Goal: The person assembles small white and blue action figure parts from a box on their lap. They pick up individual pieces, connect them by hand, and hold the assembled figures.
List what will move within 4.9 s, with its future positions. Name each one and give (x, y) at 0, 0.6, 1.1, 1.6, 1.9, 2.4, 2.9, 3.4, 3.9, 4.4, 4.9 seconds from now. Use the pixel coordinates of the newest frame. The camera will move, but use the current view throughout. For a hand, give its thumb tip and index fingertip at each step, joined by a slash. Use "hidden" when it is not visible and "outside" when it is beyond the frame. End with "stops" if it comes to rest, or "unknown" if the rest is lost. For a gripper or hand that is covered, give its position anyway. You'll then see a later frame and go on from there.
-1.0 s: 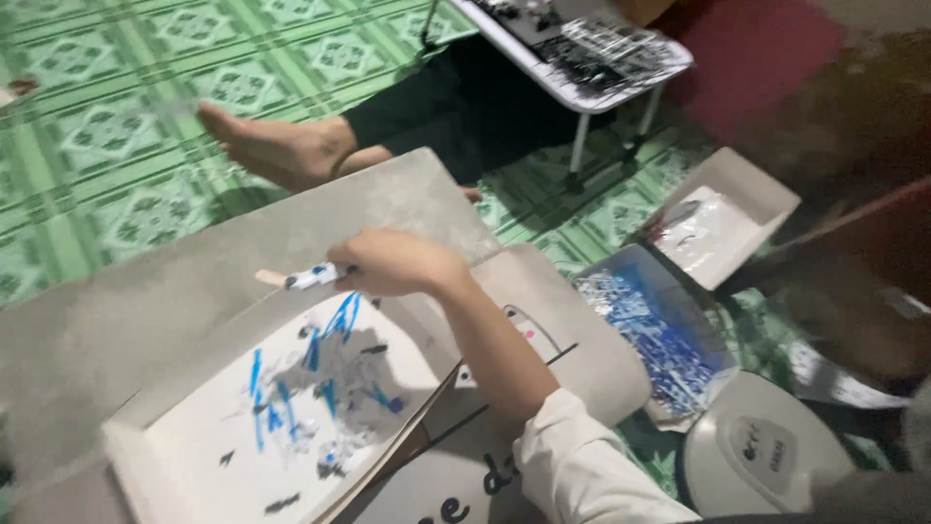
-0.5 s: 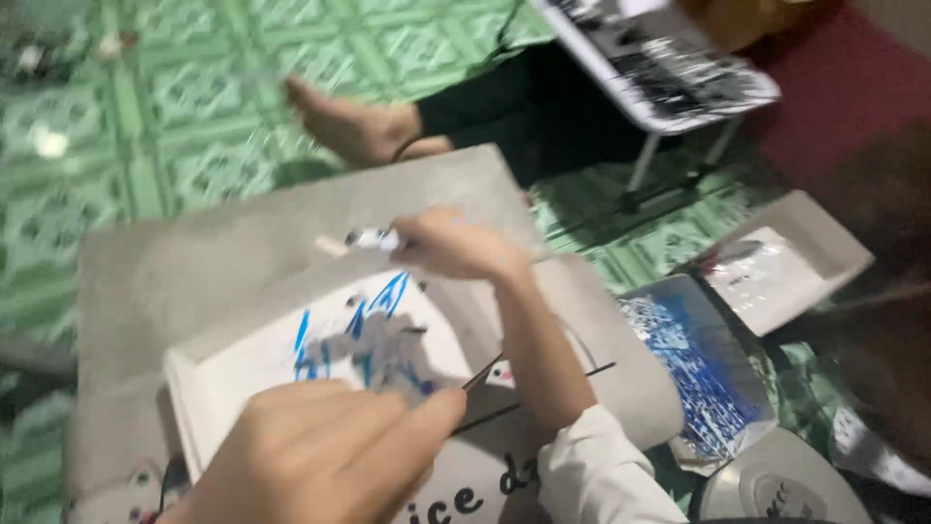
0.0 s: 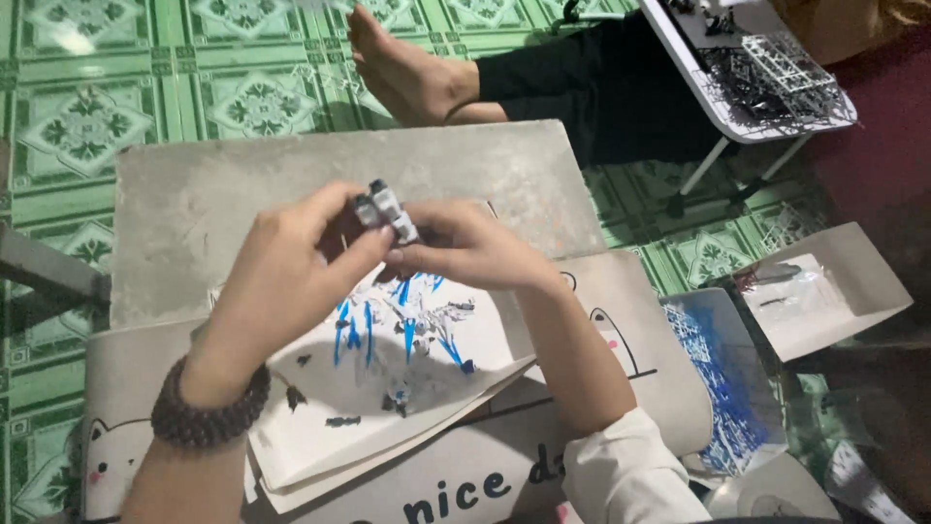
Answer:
white action figure leg with blue foot: (372, 215) (342, 230) (335, 231) (323, 226) (344, 212) (356, 209) (328, 229) (330, 213) (329, 216) (329, 220) hidden
white action figure leg with blue foot: (396, 218) (386, 228) (375, 227) (396, 194) (393, 205) (415, 194) (435, 183) (425, 191) (426, 192) (425, 191) (501, 155)
left hand: (377, 240)/(380, 216) (377, 256)/(390, 190) (361, 262)/(363, 193) (344, 248)/(296, 128) (371, 246)/(302, 125) (369, 246)/(330, 156) (344, 260)/(299, 157) (340, 245)/(310, 143) (318, 228)/(305, 156) (328, 239)/(313, 159) (297, 310)/(299, 307)
right hand: (399, 259)/(383, 244) (376, 281)/(380, 280) (387, 248)/(374, 215) (405, 228)/(385, 194) (412, 231)/(382, 206) (426, 219)/(401, 182) (451, 197)/(403, 175) (444, 209)/(400, 186) (447, 208)/(398, 192) (440, 217)/(411, 184) (517, 157)/(533, 79)

